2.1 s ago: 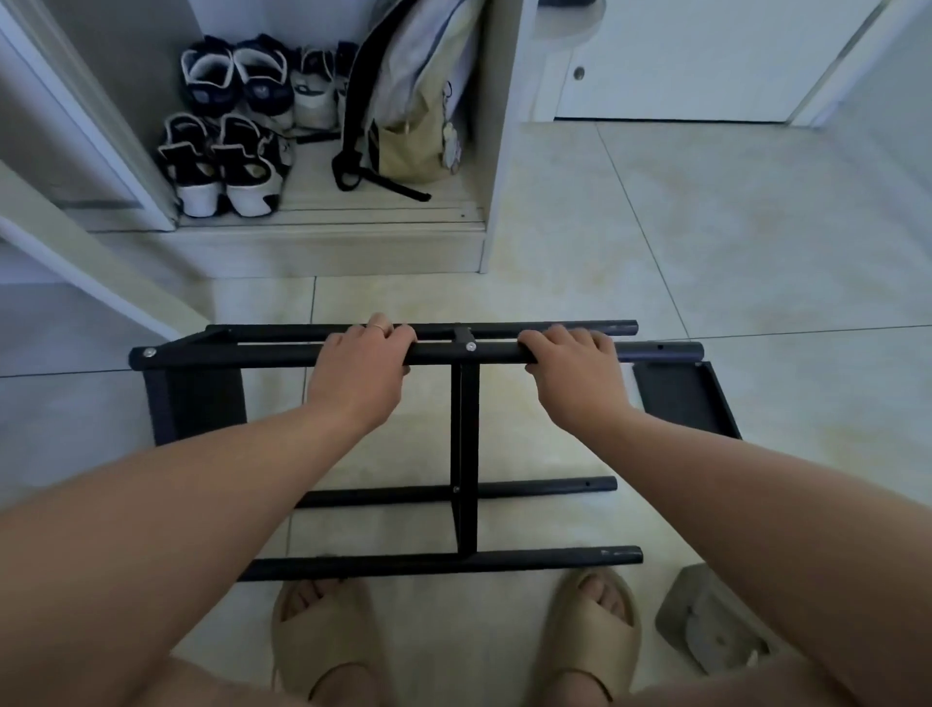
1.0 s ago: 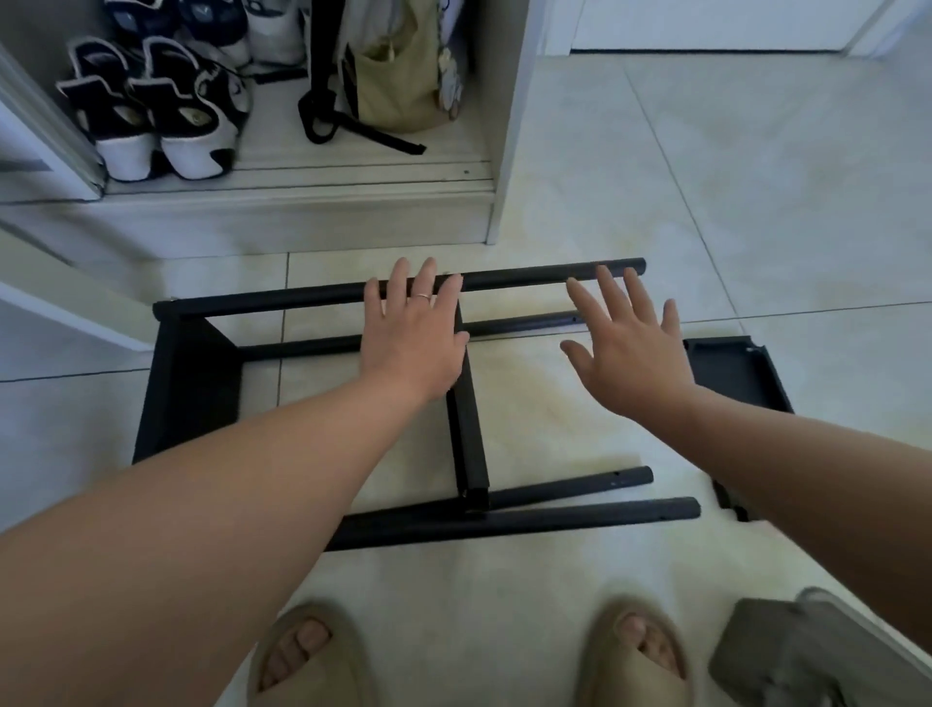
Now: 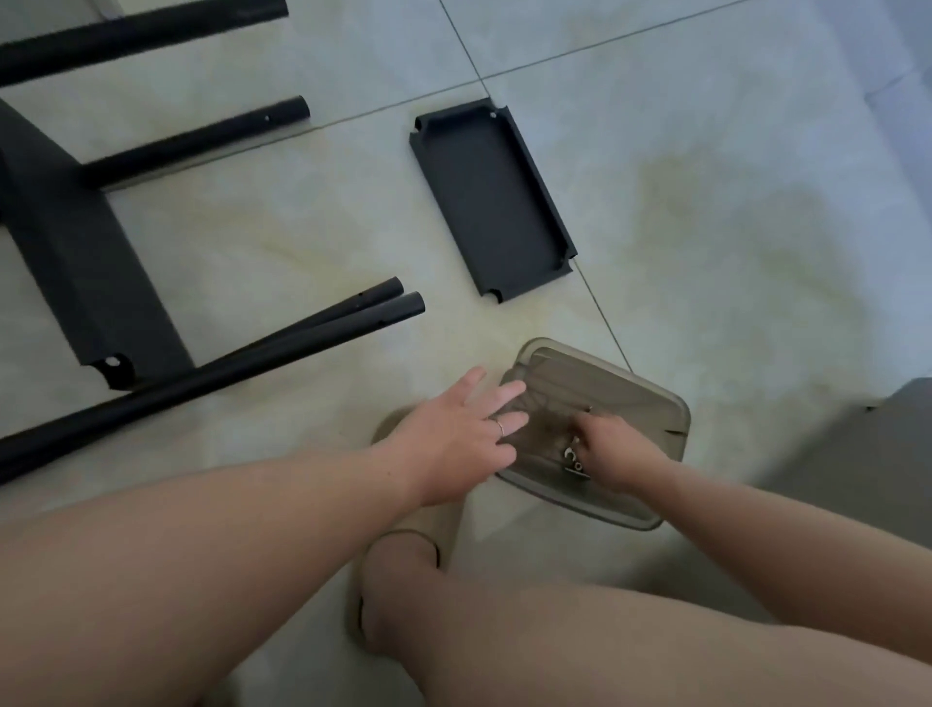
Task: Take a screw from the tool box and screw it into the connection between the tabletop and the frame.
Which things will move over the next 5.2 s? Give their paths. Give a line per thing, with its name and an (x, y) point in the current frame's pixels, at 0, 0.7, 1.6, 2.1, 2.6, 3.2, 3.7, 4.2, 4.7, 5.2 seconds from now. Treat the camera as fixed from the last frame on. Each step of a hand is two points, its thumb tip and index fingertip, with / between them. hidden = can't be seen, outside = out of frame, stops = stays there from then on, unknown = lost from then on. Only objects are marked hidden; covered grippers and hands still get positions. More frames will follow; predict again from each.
black metal table frame with shelves: (80, 255) (80, 255) (80, 255) (68, 236) (57, 254) (47, 256) (44, 256) (38, 256) (41, 255) (44, 249)
silver screw: hidden hidden (370, 358) (141, 417) (123, 430) (113, 426) (107, 423) (102, 412) (101, 403) (105, 400)
left hand: (484, 453)/(490, 447) (465, 435)/(459, 435) (200, 315)/(213, 274) (70, 384)/(87, 397) (113, 424)/(114, 408) (99, 422)/(95, 412) (92, 426)/(92, 414) (86, 424)/(79, 415) (92, 420)/(100, 396) (70, 313)/(95, 355)
right hand: (577, 443)/(565, 426) (559, 453)/(554, 456) (370, 341)/(363, 316) (135, 439)/(120, 420) (137, 452)/(135, 436) (118, 451)/(136, 439) (106, 432)/(132, 426) (112, 420)/(118, 425) (106, 402)/(133, 405) (70, 394)/(162, 364)

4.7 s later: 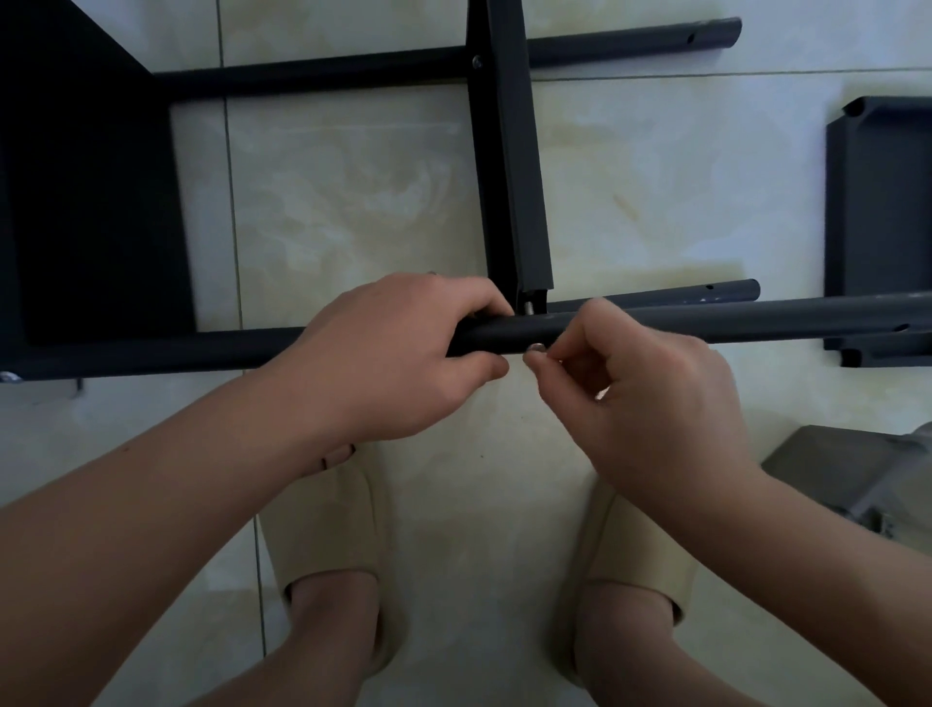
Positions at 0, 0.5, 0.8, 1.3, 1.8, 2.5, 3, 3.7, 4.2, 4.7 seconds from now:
silver screw: (534, 347) (535, 344) (535, 334) (534, 320) hidden hidden hidden hidden hidden hidden
left hand: (509, 358)/(518, 333) (538, 230)/(504, 278) (541, 228)/(525, 272) (547, 226)/(519, 266) (545, 221)/(511, 288) (536, 220)/(516, 278) (538, 222)/(518, 275) (538, 231)/(519, 277) stops
right hand: (540, 349)/(569, 365) (535, 332)/(585, 322) (533, 323)/(581, 311) (534, 308)/(582, 299) (533, 313)/(582, 305) (532, 313)/(583, 305) (532, 308)/(585, 298) (529, 307)/(575, 299) (530, 306)/(570, 310) (530, 310)/(573, 309)

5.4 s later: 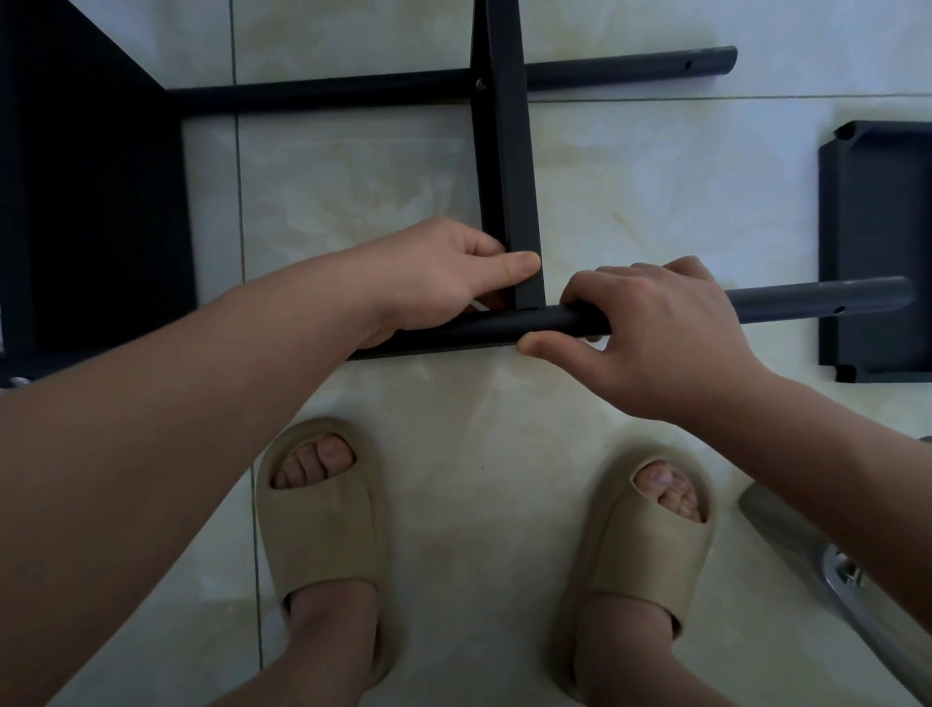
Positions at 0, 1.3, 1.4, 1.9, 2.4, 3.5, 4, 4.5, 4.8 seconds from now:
black metal table frame with shelves: (505, 163) (501, 138) stops
small silver nut: hidden hidden hidden hidden hidden hidden (874, 577) outside (815, 376)
left hand: (541, 261)/(528, 299) (531, 258)/(511, 291) (525, 250)/(496, 260) (902, 415)/(864, 315) (853, 620)/(876, 565) (841, 601)/(815, 561) (927, 617)/(918, 568) outside (929, 271)/outside
right hand: (527, 330)/(578, 329) (537, 345)/(575, 310) (554, 366)/(569, 298) outside/(915, 419) outside (839, 577)/(829, 557) (885, 559)/(888, 569) outside outside

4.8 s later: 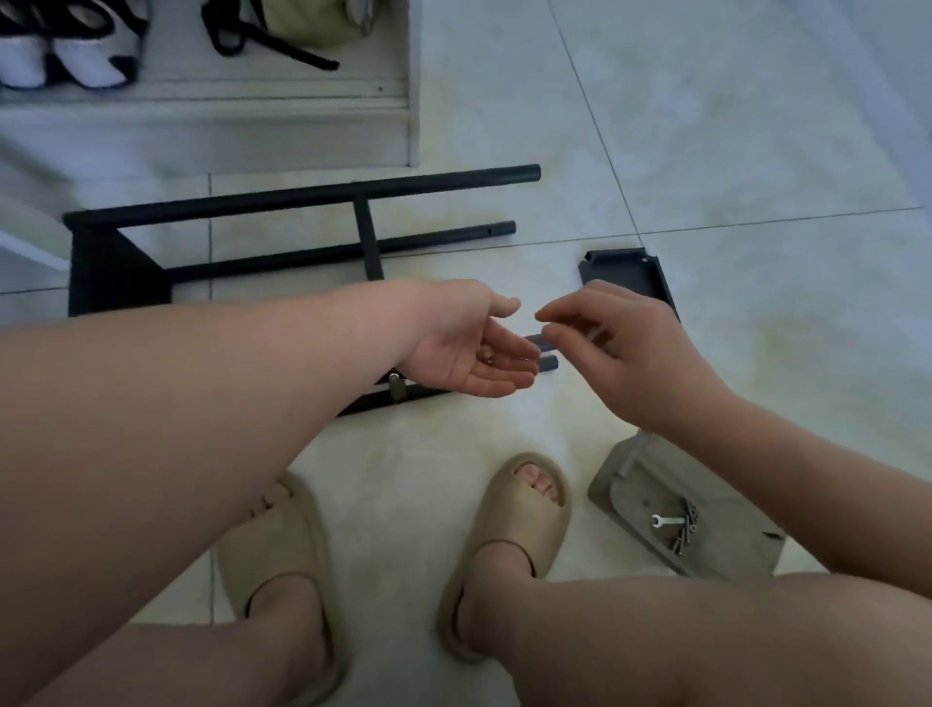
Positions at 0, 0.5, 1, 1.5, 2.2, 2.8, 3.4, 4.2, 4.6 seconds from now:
black metal table frame with shelves: (371, 259) (371, 259) (376, 279) stops
left hand: (515, 308)/(534, 362) (322, 315)/(353, 317) (381, 337)/(379, 355) (380, 365)/(388, 369) (380, 366)/(386, 364) (384, 363)/(394, 363) (387, 361)/(397, 364) (382, 368)/(397, 366) (384, 368)/(398, 367)
right hand: (550, 330)/(540, 322) (396, 373)/(393, 284) (381, 382)/(376, 302) stops

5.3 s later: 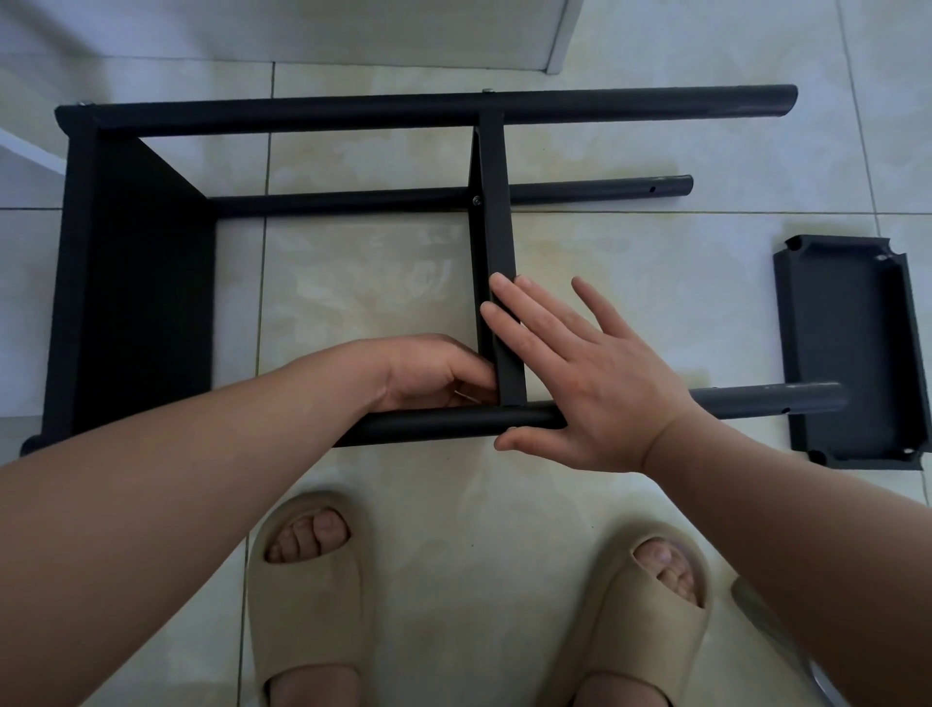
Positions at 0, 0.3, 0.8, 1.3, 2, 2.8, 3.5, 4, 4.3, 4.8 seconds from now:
left hand: (498, 399)/(514, 410) (493, 404)/(511, 405) (497, 401)/(508, 403) (496, 397)/(511, 389) stops

